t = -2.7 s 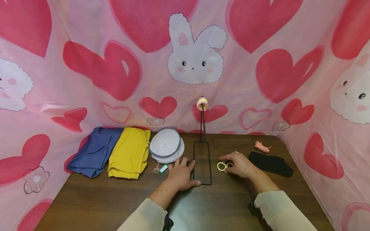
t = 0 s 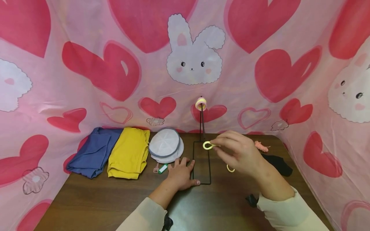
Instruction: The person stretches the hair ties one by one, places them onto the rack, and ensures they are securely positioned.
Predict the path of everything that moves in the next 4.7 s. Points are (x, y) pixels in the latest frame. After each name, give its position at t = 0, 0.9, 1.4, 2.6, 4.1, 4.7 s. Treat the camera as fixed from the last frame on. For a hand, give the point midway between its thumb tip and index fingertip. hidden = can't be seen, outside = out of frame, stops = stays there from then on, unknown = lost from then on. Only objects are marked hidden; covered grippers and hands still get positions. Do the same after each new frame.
pale yellow hair tie: (208, 146) (206, 135) (205, 124) (201, 107) stops
right hand: (213, 147) (211, 138) (208, 128) (212, 118) (228, 165) (231, 167)

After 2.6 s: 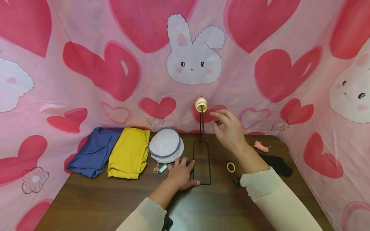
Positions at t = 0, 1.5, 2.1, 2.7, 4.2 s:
pale yellow hair tie: (231, 167) (231, 167) (231, 166) (228, 167) (213, 147)
right hand: (212, 118) (228, 165) (231, 167) (230, 167) (215, 150)

